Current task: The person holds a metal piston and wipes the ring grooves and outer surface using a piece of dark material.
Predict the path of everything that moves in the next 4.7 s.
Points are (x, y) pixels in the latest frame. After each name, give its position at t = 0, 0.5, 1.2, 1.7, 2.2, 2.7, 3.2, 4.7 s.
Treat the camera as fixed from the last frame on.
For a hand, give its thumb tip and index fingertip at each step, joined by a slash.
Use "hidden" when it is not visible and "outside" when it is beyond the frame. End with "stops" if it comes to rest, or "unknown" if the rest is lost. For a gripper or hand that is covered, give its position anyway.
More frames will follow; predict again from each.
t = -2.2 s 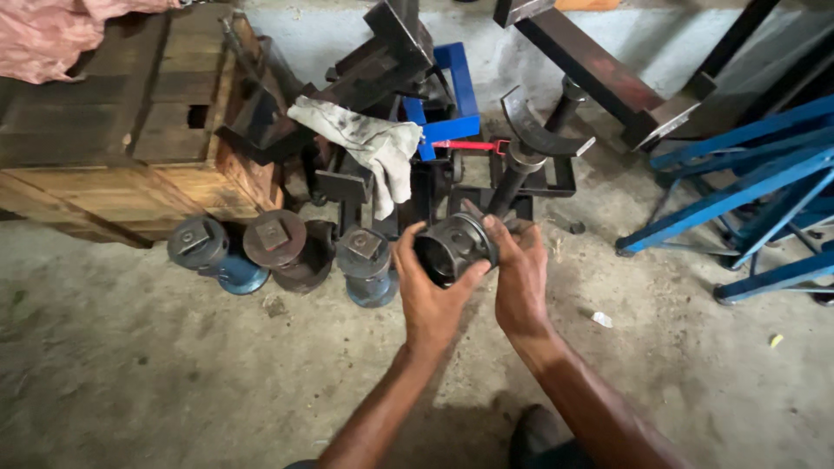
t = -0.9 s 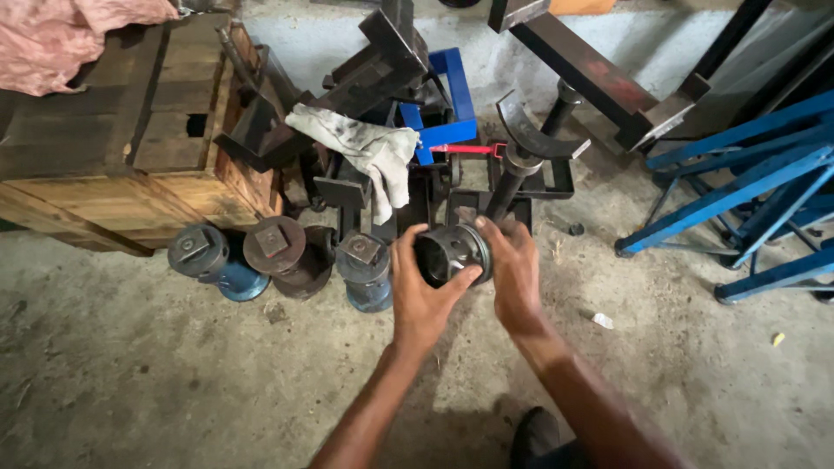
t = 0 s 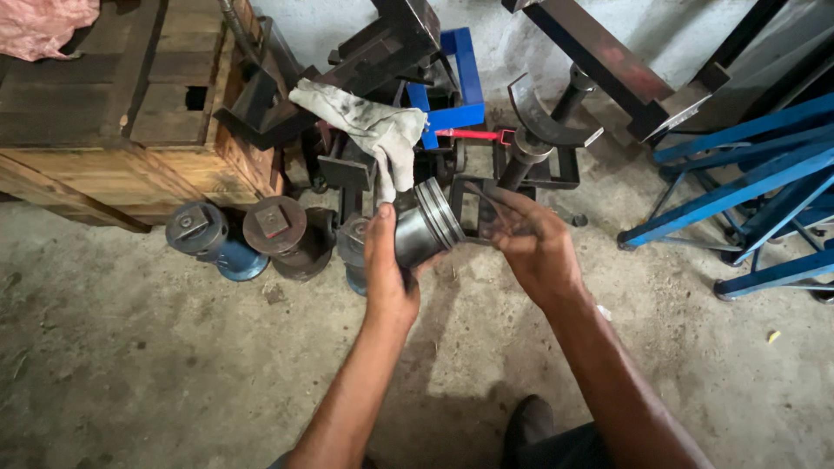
dark piece of sandpaper: (500, 219) (489, 219) (483, 238) (488, 237) (474, 238) (466, 235) (476, 233) (488, 217)
left hand: (381, 213)/(393, 204) (362, 213)/(397, 202) (420, 226)/(384, 220) (443, 228)/(395, 205) (403, 224)/(388, 226) (386, 225)/(406, 218) (382, 228)/(416, 222) (385, 228)/(450, 230)
right hand: (520, 215)/(491, 190) (499, 215)/(496, 206) (470, 229)/(471, 230) (473, 233)/(477, 230) (461, 236)/(467, 229) (457, 235)/(461, 227) (465, 228)/(467, 219) (489, 214)/(490, 205)

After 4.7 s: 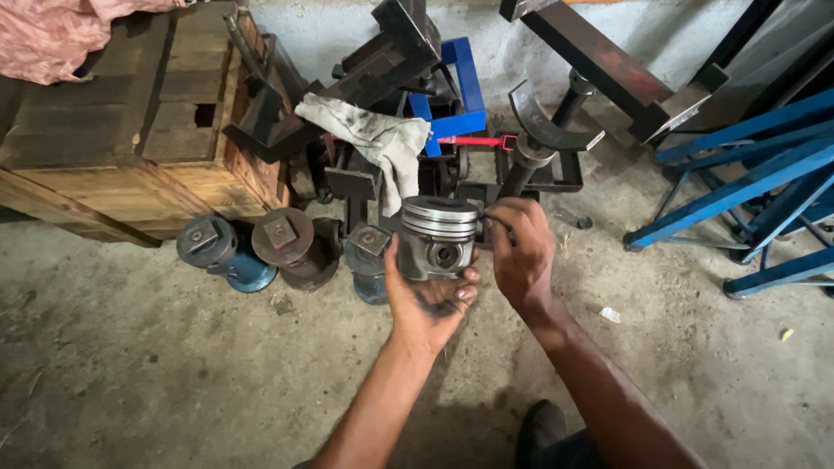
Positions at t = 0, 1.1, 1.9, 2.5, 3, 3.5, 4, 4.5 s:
dark piece of sandpaper: (493, 223) (499, 233) (497, 240) (497, 238) (490, 232) (495, 230) (496, 238) (491, 236)
left hand: (391, 237)/(455, 237) (391, 235)/(453, 232) (389, 234)/(447, 231) (386, 233)/(442, 232) (387, 232)/(443, 233) (389, 232)/(444, 233) (391, 231)/(437, 234) (424, 231)/(413, 228)

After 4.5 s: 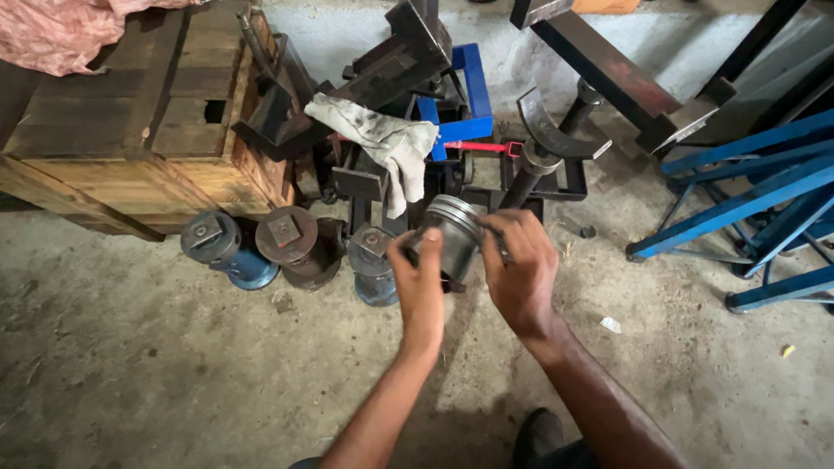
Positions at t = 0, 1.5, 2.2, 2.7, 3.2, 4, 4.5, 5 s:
metal piston: (447, 237) (460, 237) (456, 239) (453, 239) (447, 241) (472, 276) (459, 251) (446, 245)
dark piece of sandpaper: (495, 241) (508, 234) (527, 233) (506, 239) (492, 250) (488, 230) (501, 232) (492, 243)
left hand: (429, 235)/(418, 231) (415, 227)/(458, 222) (428, 233)/(458, 232) (471, 253)/(430, 228) (476, 264)/(419, 222) (488, 307)/(460, 255) (476, 261)/(437, 237) (467, 250)/(428, 233)
right hand: (487, 230)/(485, 217) (514, 215)/(509, 208) (513, 220)/(512, 218) (496, 235)/(495, 226) (481, 244)/(476, 235) (480, 231)/(476, 228) (513, 218)/(508, 210) (482, 244)/(482, 233)

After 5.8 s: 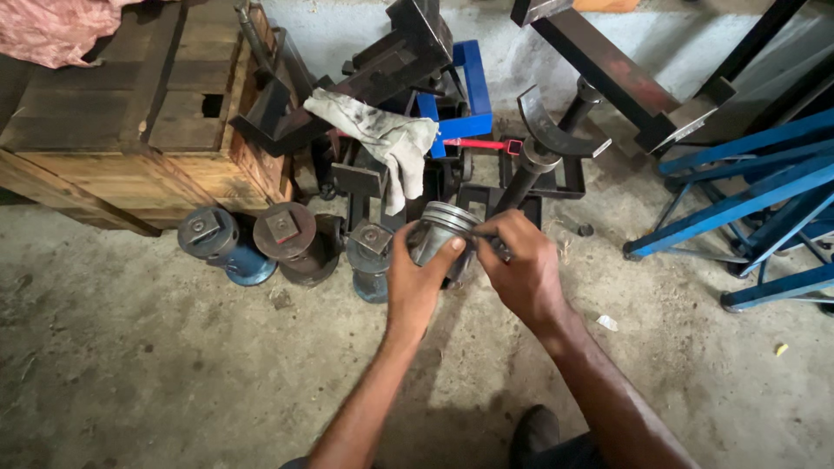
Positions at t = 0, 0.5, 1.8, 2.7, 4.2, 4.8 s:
metal piston: (442, 238) (450, 244) (446, 234) (418, 218) (435, 226) (439, 224)
dark piece of sandpaper: (495, 244) (487, 243) (488, 239) (491, 221) (487, 243) (484, 238)
left hand: (457, 243)/(426, 225) (481, 269)/(420, 218) (469, 259)/(425, 210) (405, 228)/(390, 202) (447, 240)/(412, 209) (459, 248)/(415, 210)
right hand: (479, 240)/(482, 230) (475, 240)/(480, 230) (477, 238)/(478, 225) (506, 218)/(493, 205) (473, 237)/(478, 233) (469, 234)/(475, 227)

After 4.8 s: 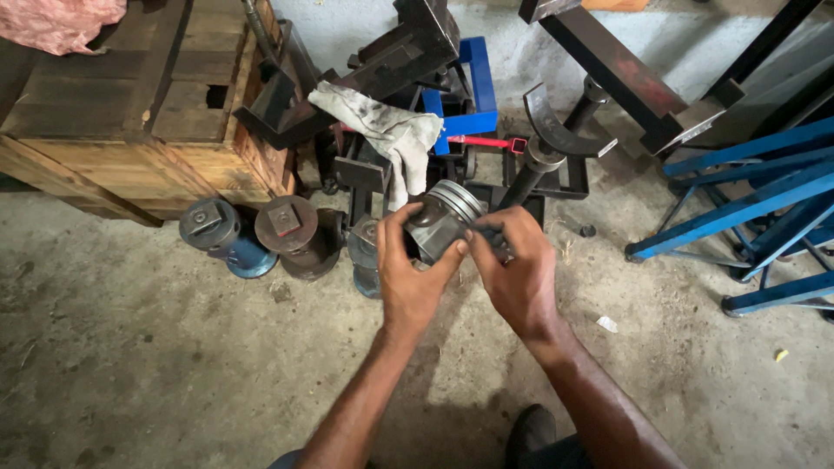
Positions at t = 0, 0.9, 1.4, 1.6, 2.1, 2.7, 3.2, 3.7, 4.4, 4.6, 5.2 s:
metal piston: (443, 221) (446, 227) (448, 228) (449, 229) (451, 233) (450, 232) (448, 241) (445, 248) (429, 234) (421, 233) (420, 222)
dark piece of sandpaper: (489, 236) (496, 226) (493, 232) (492, 233) (493, 232) (483, 227) (486, 243) (485, 246) (468, 252) (457, 254) (478, 219)
left hand: (463, 246)/(419, 206) (468, 251)/(425, 208) (473, 255)/(427, 209) (471, 256)/(428, 212) (476, 263)/(438, 219) (470, 250)/(428, 212) (455, 247)/(427, 218) (451, 248)/(425, 224) (413, 220)/(402, 214) (395, 216)/(397, 216) (377, 215)/(404, 210)
right hand: (474, 232)/(479, 225) (483, 230)/(483, 215) (482, 229)/(484, 220) (481, 228)/(481, 220) (483, 226)/(484, 216) (476, 231)/(476, 214) (474, 234)/(481, 238) (471, 236)/(477, 241) (457, 247)/(463, 243) (451, 256)/(454, 251) (483, 222)/(482, 215)

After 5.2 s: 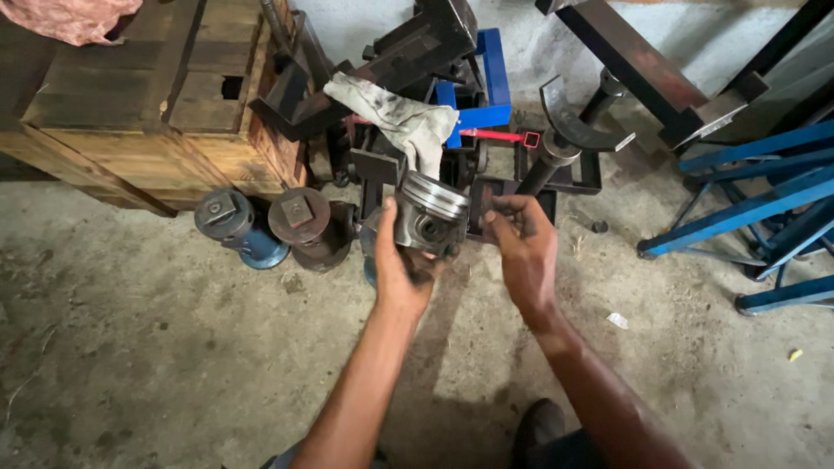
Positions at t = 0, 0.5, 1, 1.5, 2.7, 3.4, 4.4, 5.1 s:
metal piston: (430, 215) (452, 215) (446, 218) (449, 217) (447, 222) (449, 221) (440, 225) (447, 229)
dark piece of sandpaper: (489, 212) (502, 228) (498, 232) (501, 226) (494, 230) (489, 235) (488, 216) (489, 212)
left hand: (387, 207)/(414, 202) (417, 213)/(442, 206) (432, 220)/(425, 215) (413, 215)/(438, 207) (448, 225)/(426, 218) (435, 213)/(420, 203) (394, 226)/(445, 220) (401, 225)/(460, 221)
right hand: (494, 216)/(493, 208) (491, 222)/(493, 214) (487, 227)/(487, 216) (489, 223)/(493, 213) (483, 226)/(485, 216) (480, 227)/(482, 215) (481, 233)/(479, 218) (491, 225)/(488, 215)

